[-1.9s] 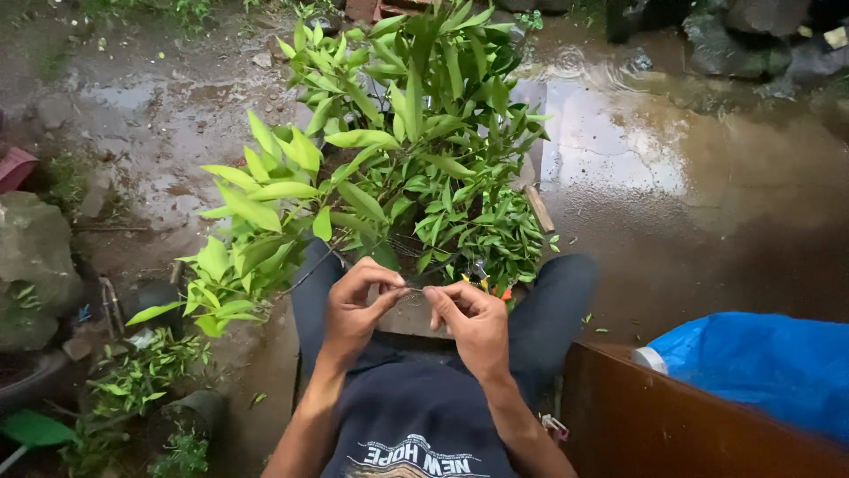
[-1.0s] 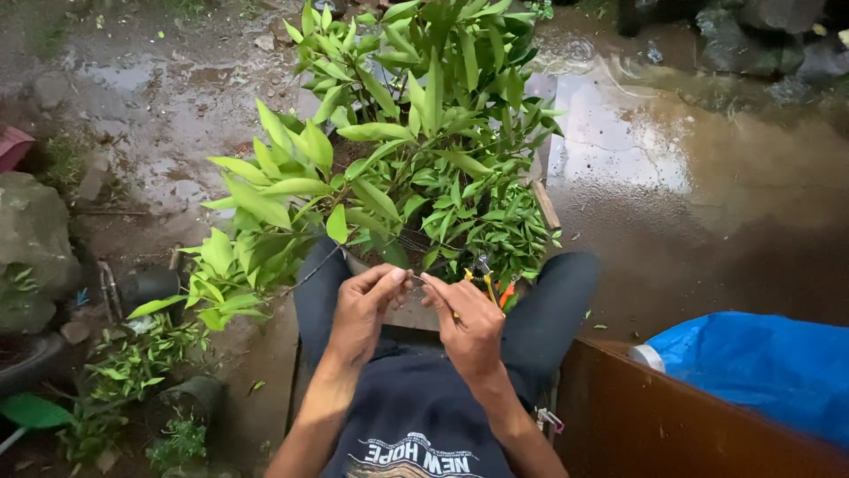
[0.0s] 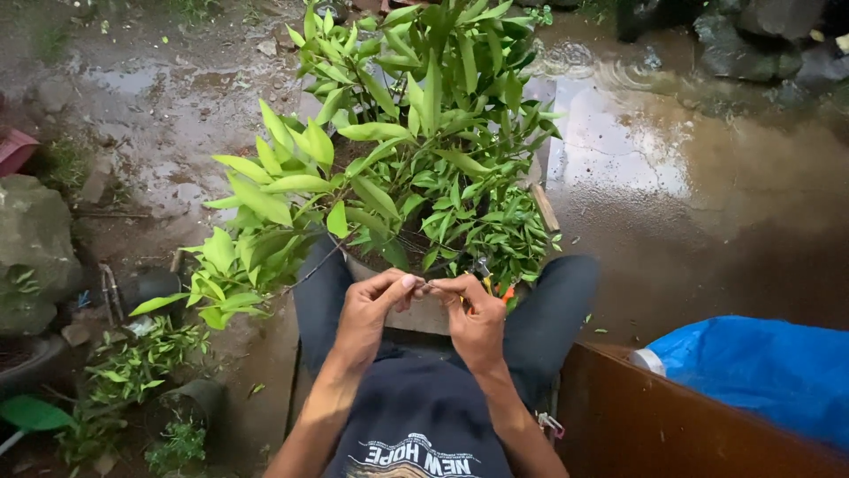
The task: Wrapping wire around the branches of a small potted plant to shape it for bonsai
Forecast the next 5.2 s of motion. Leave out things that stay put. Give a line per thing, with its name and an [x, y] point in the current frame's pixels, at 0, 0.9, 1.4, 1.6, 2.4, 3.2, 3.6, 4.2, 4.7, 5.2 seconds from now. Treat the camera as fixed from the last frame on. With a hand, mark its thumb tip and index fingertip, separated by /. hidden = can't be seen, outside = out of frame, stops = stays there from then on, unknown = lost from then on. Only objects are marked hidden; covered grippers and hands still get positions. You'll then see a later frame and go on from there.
short piece of thin bonsai wire: [424, 284] [427, 284] [426, 281] [428, 279] [424, 300] [430, 303] [437, 300] [433, 296] stops
left hand: [413, 279]/[422, 288] [421, 286]/[425, 287] [422, 286]/[425, 278] [421, 288]/[425, 280] [423, 293]/[425, 295] [425, 295]/[427, 296] [436, 308]/[435, 298] [432, 298]/[435, 294] [430, 296]/[435, 298] [424, 294]/[427, 293]
right hand: [439, 286]/[434, 287] [431, 290]/[429, 279] [435, 286]/[430, 274] [429, 285]/[423, 271] [432, 302]/[429, 295] [445, 308]/[450, 303] [448, 299]/[450, 300] [442, 300]/[441, 303] [445, 298]/[439, 298] [445, 295]/[435, 294]

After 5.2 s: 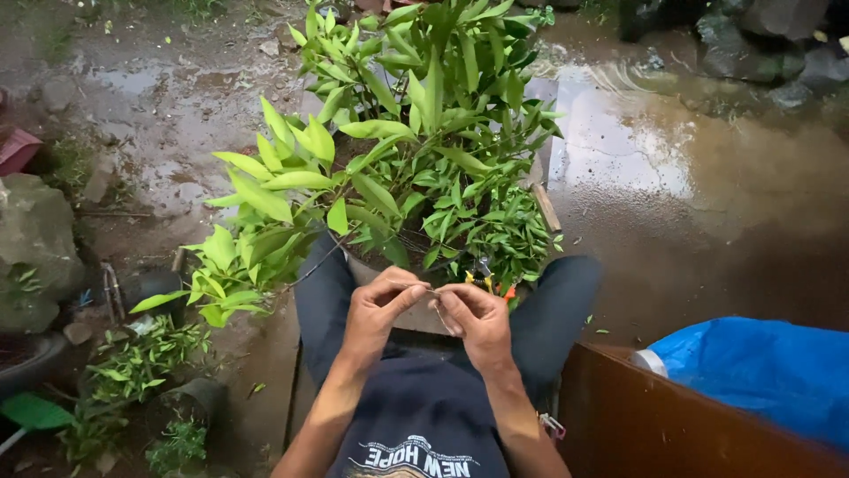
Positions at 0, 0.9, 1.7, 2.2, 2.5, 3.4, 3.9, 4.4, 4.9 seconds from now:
left hand: [424, 291]/[427, 290] [410, 290]/[417, 292] [403, 280]/[410, 286] [424, 291]/[429, 286] [423, 289]/[425, 284] [429, 292]/[429, 286] [426, 292]/[427, 294] [423, 298]/[427, 296] [425, 300]/[420, 299]
right hand: [445, 293]/[435, 292] [444, 300]/[436, 299] [468, 288]/[446, 289] [449, 292]/[439, 292] [445, 293]/[435, 290] [435, 301]/[429, 293] [437, 294]/[435, 284] [436, 291]/[429, 285] [448, 290]/[442, 295]

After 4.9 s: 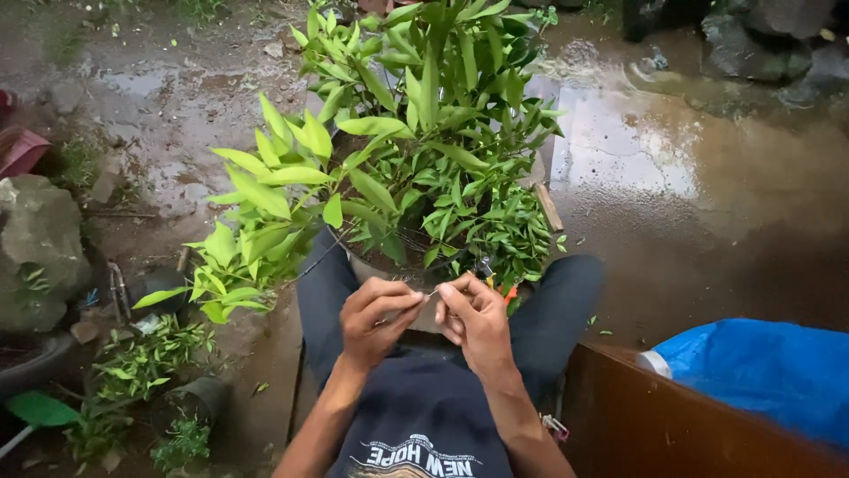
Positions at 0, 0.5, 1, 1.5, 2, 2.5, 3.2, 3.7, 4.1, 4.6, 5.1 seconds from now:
short piece of thin bonsai wire: [430, 295] [432, 292] [438, 290] [440, 286] [440, 286] [440, 288] [427, 289] [415, 287] [399, 304] [417, 307] [417, 299]
left hand: [424, 297]/[419, 295] [427, 291]/[425, 293] [427, 290]/[432, 287] [417, 297]/[431, 287] [437, 287]/[435, 284] [435, 287]/[434, 287] [412, 282]/[420, 285] [397, 293]/[404, 273] [388, 284]/[396, 291] [389, 329]/[405, 294] [417, 298]/[415, 297]
right hand: [448, 288]/[441, 292] [450, 287]/[445, 292] [453, 287]/[448, 289] [471, 279]/[463, 281] [452, 286]/[447, 286] [450, 290]/[445, 290] [441, 304]/[436, 295] [442, 302]/[433, 296] [407, 329]/[405, 326] [433, 317]/[426, 314] [426, 302]/[418, 297]

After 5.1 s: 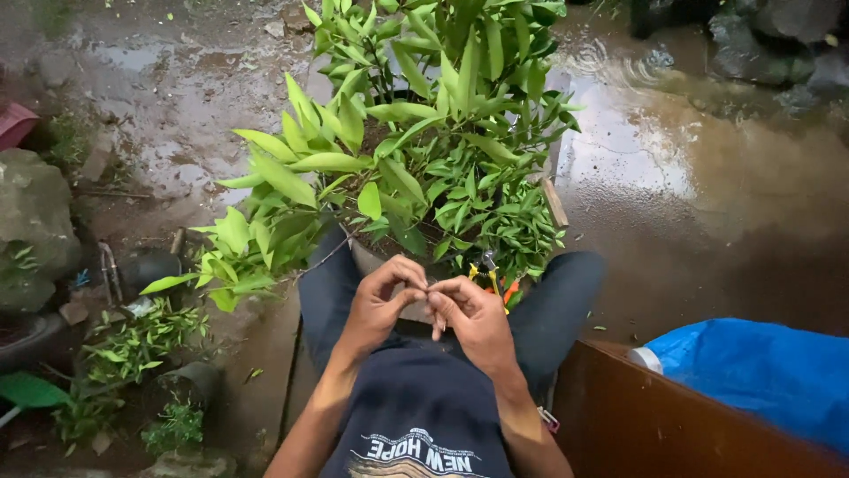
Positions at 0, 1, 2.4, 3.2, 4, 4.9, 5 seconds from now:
short piece of thin bonsai wire: [426, 292] [415, 295] [414, 297] [428, 294] [419, 275] [409, 283] [410, 287]
left hand: [426, 291]/[424, 289] [407, 285]/[407, 288] [407, 285]/[401, 289] [413, 282]/[407, 285] [416, 274]/[411, 274] [407, 281]/[407, 281] [413, 290]/[412, 287]

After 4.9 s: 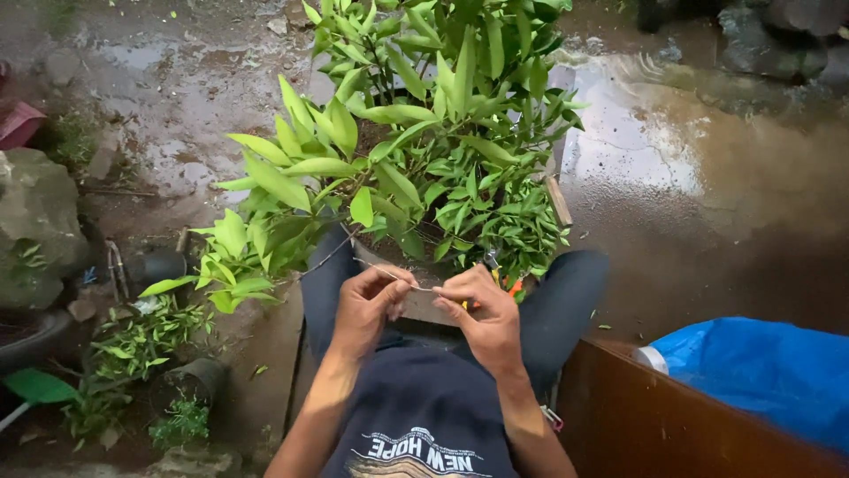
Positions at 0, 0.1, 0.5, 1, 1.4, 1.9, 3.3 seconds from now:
left hand: [407, 283]/[407, 282] [413, 291]/[413, 288] [419, 288]/[415, 286] [425, 289]/[422, 285] [415, 286]/[415, 286] [418, 289]/[415, 286] [411, 282]/[410, 277]

